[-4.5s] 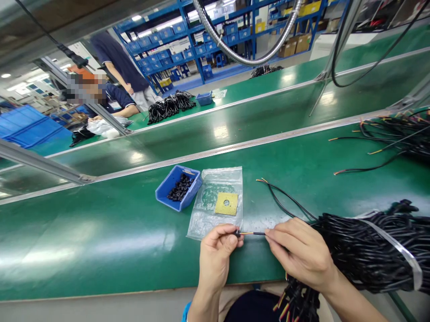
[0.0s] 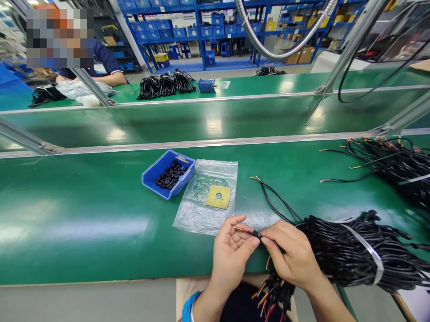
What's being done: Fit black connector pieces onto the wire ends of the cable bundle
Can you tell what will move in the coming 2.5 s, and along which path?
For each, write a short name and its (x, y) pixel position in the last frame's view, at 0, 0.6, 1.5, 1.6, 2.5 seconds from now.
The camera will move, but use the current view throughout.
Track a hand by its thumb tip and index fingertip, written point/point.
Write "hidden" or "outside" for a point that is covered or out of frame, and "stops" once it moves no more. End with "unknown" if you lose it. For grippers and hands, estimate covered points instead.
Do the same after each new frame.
small black connector piece: (257, 234) (259, 241) stops
black cable with colored wire ends: (261, 236) (263, 242) stops
left hand: (257, 239)/(244, 219) (262, 246)/(251, 229) (254, 243)/(247, 228) (255, 243)/(248, 227) (263, 249)/(259, 240)

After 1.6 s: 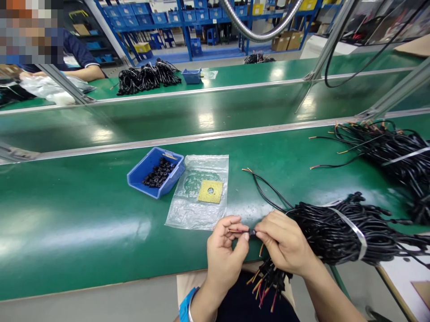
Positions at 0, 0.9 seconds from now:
left hand: (247, 234)/(240, 219) (255, 238)/(251, 231)

